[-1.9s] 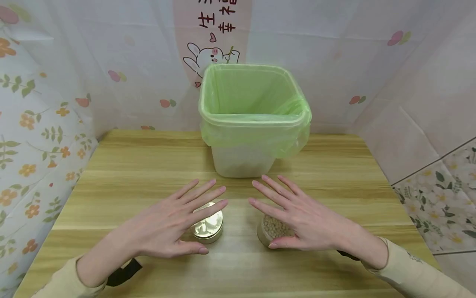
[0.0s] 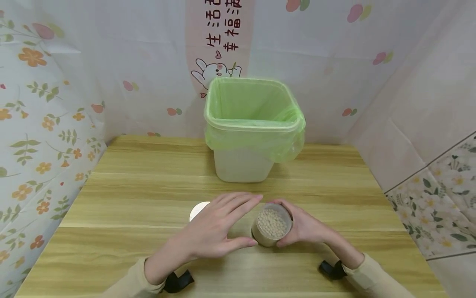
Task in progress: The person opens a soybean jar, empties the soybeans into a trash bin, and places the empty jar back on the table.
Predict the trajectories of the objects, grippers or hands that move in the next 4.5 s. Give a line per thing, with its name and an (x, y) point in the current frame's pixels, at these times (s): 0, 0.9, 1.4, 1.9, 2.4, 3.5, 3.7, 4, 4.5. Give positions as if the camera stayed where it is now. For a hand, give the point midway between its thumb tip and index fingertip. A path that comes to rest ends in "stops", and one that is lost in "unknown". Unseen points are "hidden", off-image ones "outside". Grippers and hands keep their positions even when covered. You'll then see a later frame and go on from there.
clear plastic jar: (271, 227) (258, 213) (254, 201) (255, 195) (259, 194) (258, 213) (257, 206) (256, 204) (258, 193)
translucent plastic lid: (273, 222) (259, 206) (254, 197) (255, 190) (259, 189) (258, 207) (257, 200) (256, 201) (258, 190)
left hand: (262, 220) (267, 201) (263, 194) (262, 188) (257, 186) (264, 210) (263, 202) (262, 198) (264, 187)
right hand: (274, 225) (260, 212) (256, 203) (258, 195) (259, 197) (260, 216) (259, 208) (259, 205) (262, 195)

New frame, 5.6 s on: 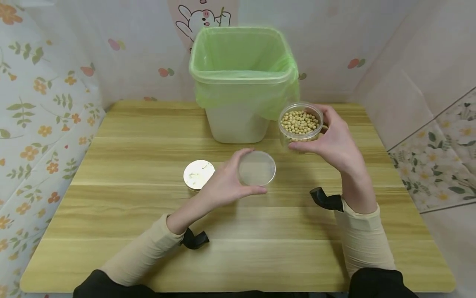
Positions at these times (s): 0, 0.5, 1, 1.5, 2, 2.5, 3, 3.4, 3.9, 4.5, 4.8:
clear plastic jar: (300, 127) (311, 126) (310, 128) (307, 128) (308, 113) (312, 68) (297, 27) (284, 21) (277, 15) (266, 19) (267, 20)
translucent plastic lid: (257, 169) (266, 193) (265, 196) stops
left hand: (262, 169) (269, 191) (270, 197) (271, 192) (263, 164) (207, 84) (191, 50) (202, 69) (200, 73) stops
right hand: (301, 127) (312, 125) (311, 127) (309, 127) (310, 108) (314, 60) (298, 18) (283, 10) (274, 6) (264, 13) (263, 14)

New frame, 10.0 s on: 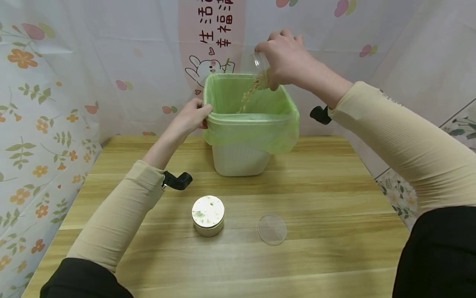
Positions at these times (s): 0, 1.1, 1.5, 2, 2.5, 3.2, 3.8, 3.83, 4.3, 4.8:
clear plastic jar: (268, 68) (263, 68) (262, 66) (264, 65) (286, 64) (336, 114) (312, 171) (311, 174) (299, 191) (295, 195)
right hand: (268, 69) (266, 63) (265, 63) (261, 64) (285, 63) (337, 112) (317, 171) (315, 173) (304, 189) (300, 194)

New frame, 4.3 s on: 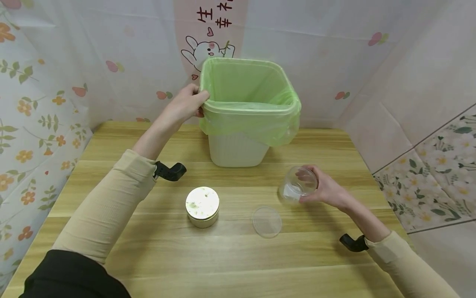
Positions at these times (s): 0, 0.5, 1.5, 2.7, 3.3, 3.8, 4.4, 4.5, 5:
clear plastic jar: (203, 213) (203, 213) (203, 213) (202, 212) (206, 206) (215, 197) (225, 177) (225, 176) (233, 173)
gold metal lid: (202, 202) (202, 202) (202, 202) (201, 202) (205, 195) (214, 186) (223, 170) (224, 168) (232, 164)
left hand: (207, 96) (207, 96) (198, 97) (199, 172) (212, 191) (223, 186) (231, 168) (232, 166) (236, 162)
right hand: (303, 184) (298, 189) (258, 184) (205, 208) (207, 202) (216, 194) (227, 175) (229, 173) (235, 171)

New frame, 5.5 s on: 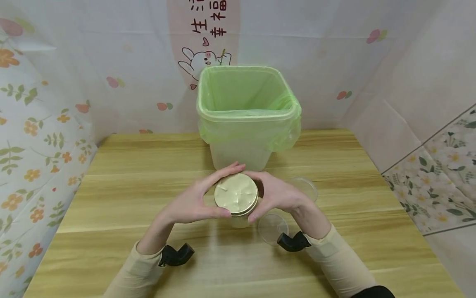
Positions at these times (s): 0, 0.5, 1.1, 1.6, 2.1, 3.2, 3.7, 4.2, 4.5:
clear plastic jar: (238, 206) (235, 208) (232, 188) (231, 209) (231, 226) (229, 192) (236, 188) (259, 183) (275, 178)
gold metal lid: (236, 193) (233, 198) (231, 180) (229, 199) (230, 219) (225, 185) (203, 186) (197, 194) (200, 202)
left hand: (240, 192) (239, 197) (237, 180) (236, 198) (238, 222) (233, 185) (213, 186) (205, 196) (207, 204)
right hand: (238, 202) (236, 206) (234, 187) (232, 207) (235, 224) (231, 193) (238, 189) (261, 183) (277, 177)

